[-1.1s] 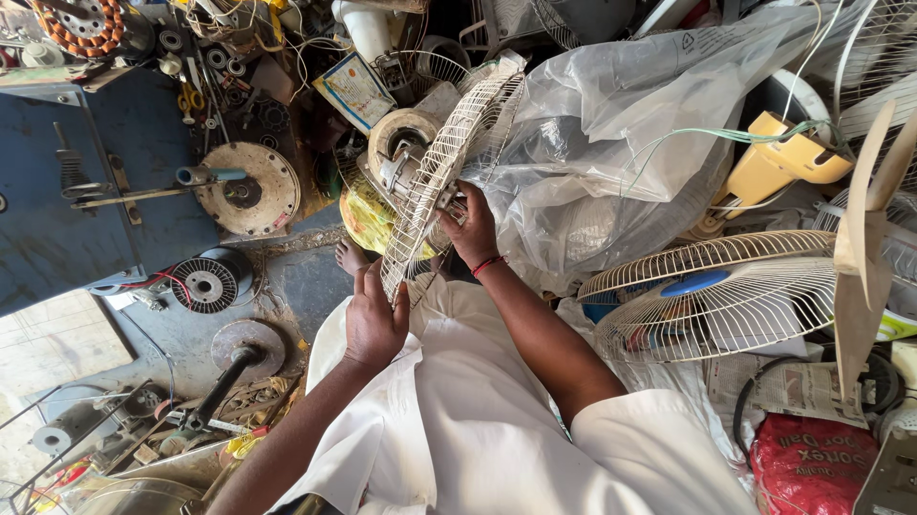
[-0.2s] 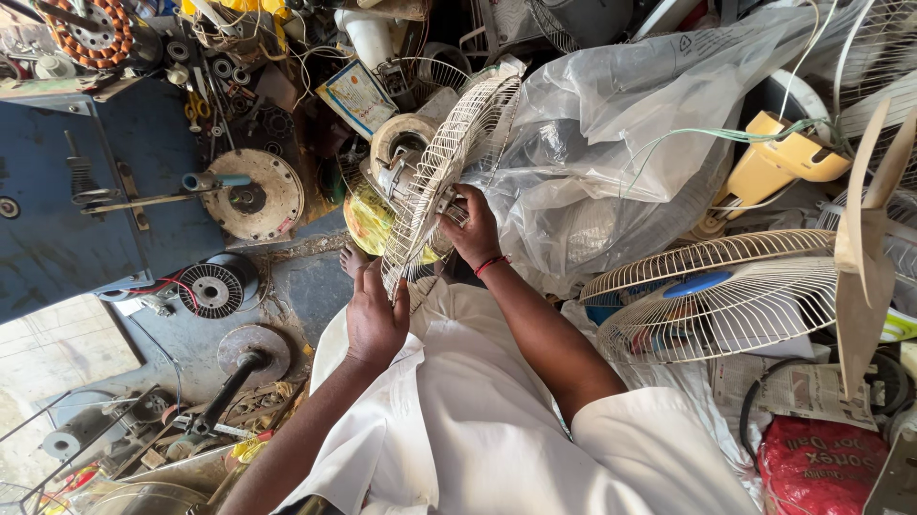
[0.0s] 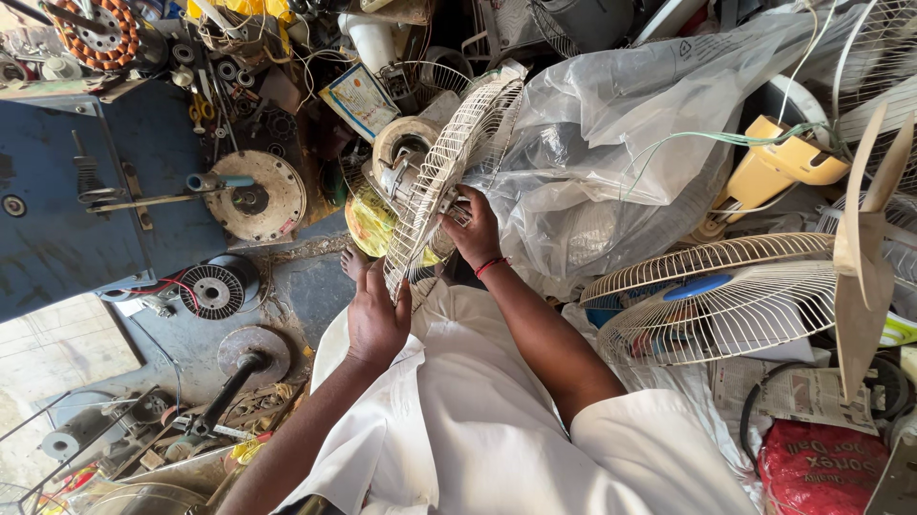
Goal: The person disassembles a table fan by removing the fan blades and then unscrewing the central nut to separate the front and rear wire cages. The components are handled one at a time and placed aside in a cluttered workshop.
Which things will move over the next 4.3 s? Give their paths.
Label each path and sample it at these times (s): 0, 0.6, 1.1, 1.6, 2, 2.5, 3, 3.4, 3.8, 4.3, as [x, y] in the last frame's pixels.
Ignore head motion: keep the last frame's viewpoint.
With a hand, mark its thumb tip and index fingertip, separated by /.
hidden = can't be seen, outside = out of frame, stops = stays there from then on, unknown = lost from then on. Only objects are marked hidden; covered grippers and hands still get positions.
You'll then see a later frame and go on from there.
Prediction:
white plastic central nut: [453, 207] [461, 200] [462, 202] [465, 197] stops
left hand: [404, 286]/[381, 256] [404, 274]/[377, 234] [434, 155]/[391, 150] [432, 142]/[392, 162] [429, 141]/[386, 160] [431, 137]/[381, 155] [434, 138]/[387, 161] stops
right hand: [426, 203]/[449, 164] [433, 190]/[449, 161] [438, 190]/[456, 156] [446, 198]/[463, 161] [455, 167]/[462, 156] [446, 185]/[472, 153] [456, 170]/[461, 168] [454, 188]/[479, 153] [457, 198]/[474, 162] [446, 198]/[466, 164]

